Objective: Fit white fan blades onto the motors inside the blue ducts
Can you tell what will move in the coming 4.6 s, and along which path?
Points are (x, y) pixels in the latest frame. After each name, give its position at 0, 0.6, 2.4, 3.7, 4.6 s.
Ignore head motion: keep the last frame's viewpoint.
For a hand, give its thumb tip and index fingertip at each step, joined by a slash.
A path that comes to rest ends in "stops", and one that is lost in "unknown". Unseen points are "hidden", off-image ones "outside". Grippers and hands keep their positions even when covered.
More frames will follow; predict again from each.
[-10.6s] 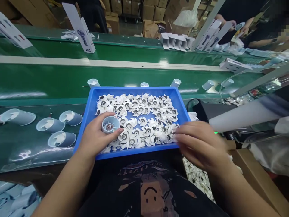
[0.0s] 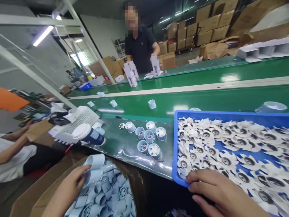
pair of light blue ducts: (93, 168) (132, 137) (137, 134) stops
light blue duct with motor: hidden hidden outside (209, 157) (222, 171)
left hand: (86, 172)/(90, 168) (129, 137)/(128, 130) unknown
right hand: (197, 192)/(187, 192) (201, 197)/(191, 198) unknown

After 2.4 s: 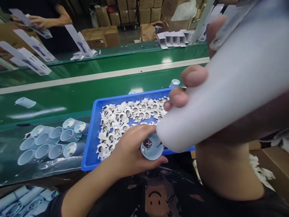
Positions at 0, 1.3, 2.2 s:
large white dispenser tube: (226, 90) (235, 112) (235, 112)
light blue duct with motor: (152, 146) (108, 141) (112, 149)
left hand: (166, 157)/(161, 134) (115, 147)/(106, 130) (118, 156)/(113, 136)

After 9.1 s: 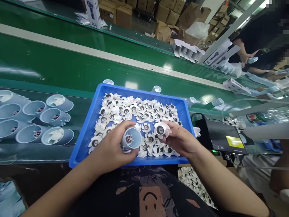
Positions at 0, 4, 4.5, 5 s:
light blue duct with motor: (36, 109) (187, 165) (145, 138) (109, 129)
left hand: (136, 147)/(136, 125) (202, 179)/(195, 157) (154, 147)/(151, 127) (122, 134)/(114, 119)

